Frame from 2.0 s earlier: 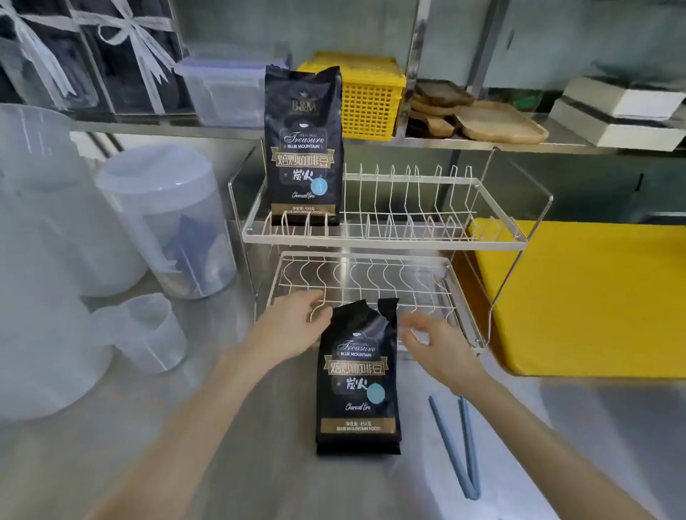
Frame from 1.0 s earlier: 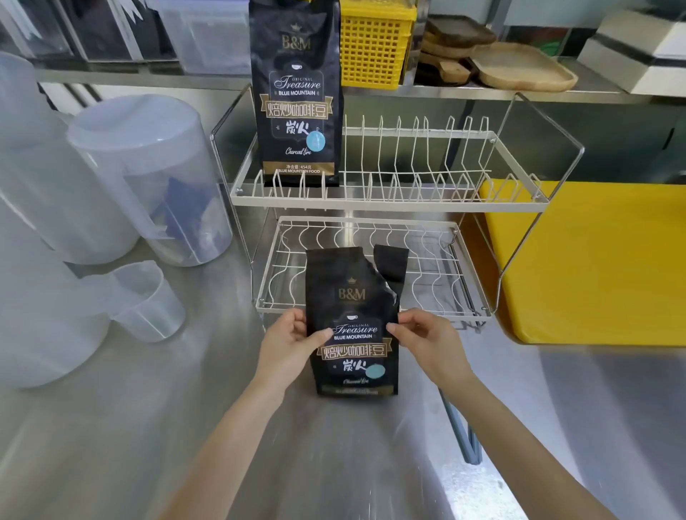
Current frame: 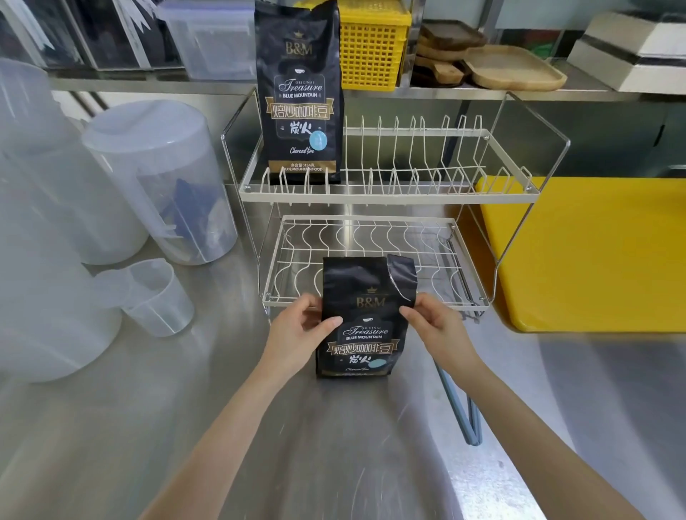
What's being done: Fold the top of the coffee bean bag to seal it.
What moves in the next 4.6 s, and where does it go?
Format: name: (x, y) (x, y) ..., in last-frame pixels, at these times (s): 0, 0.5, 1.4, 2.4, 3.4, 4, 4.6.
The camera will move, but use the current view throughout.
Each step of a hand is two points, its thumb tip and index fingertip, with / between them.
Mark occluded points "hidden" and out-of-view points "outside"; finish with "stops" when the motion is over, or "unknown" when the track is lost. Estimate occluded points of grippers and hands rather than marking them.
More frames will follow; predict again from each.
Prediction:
black coffee bean bag: (362, 327) (363, 327) (355, 337) (354, 354) (354, 362) (353, 364) (349, 368)
left hand: (337, 316)/(329, 313) (342, 309)/(345, 300) (331, 312)/(331, 308) (331, 332)/(333, 307) (333, 332)/(335, 323) (346, 332)/(346, 327) (344, 333)/(345, 335)
right hand: (403, 307)/(399, 309) (401, 305)/(408, 298) (387, 312)/(392, 308) (380, 330)/(377, 308) (385, 330)/(381, 323) (366, 327)/(365, 324) (371, 335)/(366, 329)

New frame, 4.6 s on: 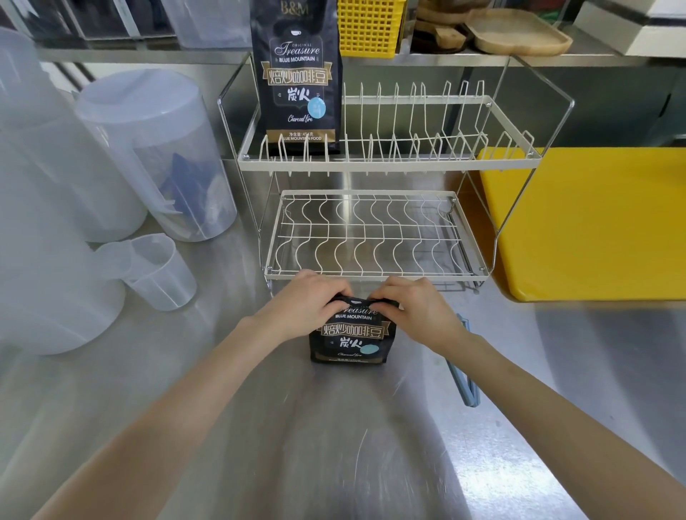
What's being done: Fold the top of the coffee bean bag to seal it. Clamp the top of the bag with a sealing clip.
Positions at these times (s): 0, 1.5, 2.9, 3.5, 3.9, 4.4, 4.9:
black coffee bean bag: (352, 331) (357, 344) stops
light blue sealing clip: (461, 370) (461, 370) (430, 308) (397, 310) (372, 307) (350, 315) (351, 314)
left hand: (346, 300)/(347, 302) (348, 306)/(353, 303) (344, 312)/(352, 304) (321, 322)/(325, 306) (322, 328)/(314, 309) (322, 333)/(304, 308) (322, 330)/(314, 299)
right hand: (372, 302)/(368, 297) (389, 306)/(386, 300) (444, 324)/(443, 319) (415, 314)/(411, 309) (391, 307)/(392, 293) (369, 318)/(362, 301) (368, 319)/(361, 303)

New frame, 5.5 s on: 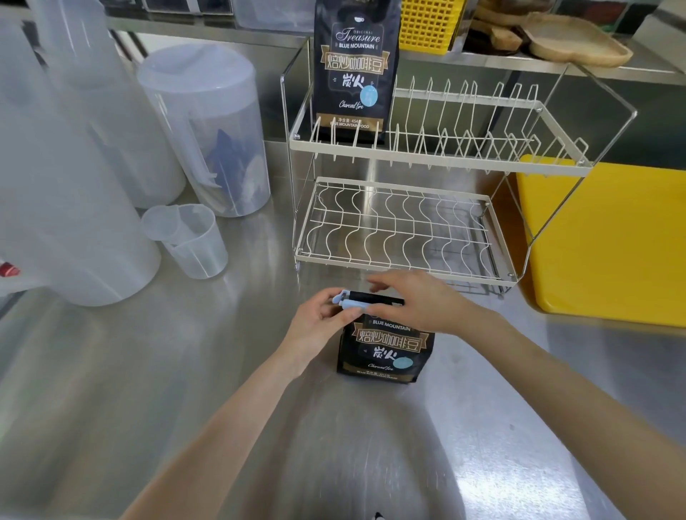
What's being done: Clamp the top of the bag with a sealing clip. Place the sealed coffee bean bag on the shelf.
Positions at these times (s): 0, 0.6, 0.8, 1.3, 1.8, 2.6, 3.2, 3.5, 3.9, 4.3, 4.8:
black coffee bean bag: (385, 341) (382, 339) (381, 339) (381, 339) (381, 340) (381, 330) (381, 330) (389, 314) (420, 245) (464, 133) (471, 24)
light blue sealing clip: (377, 306) (375, 304) (374, 305) (380, 306) (384, 303) (384, 295) (384, 296) (395, 279) (434, 193) (510, 29) outside
left hand: (358, 311)/(354, 294) (346, 306)/(344, 303) (344, 306)/(337, 309) (345, 308)/(327, 313) (344, 305)/(336, 308) (357, 352)/(346, 297) (353, 349)/(347, 322) (358, 333)/(350, 304) (377, 272)/(372, 232) (403, 160)/(399, 112) (418, 54)/(420, 13)
right hand: (360, 307)/(360, 285) (352, 302)/(357, 301) (351, 301)/(353, 295) (351, 301)/(350, 294) (352, 299)/(352, 288) (409, 343)/(417, 311) (409, 345)/(404, 334) (418, 330)/(418, 325) (461, 263)/(463, 243) (521, 153)/(508, 134) (519, 38)/(516, 13)

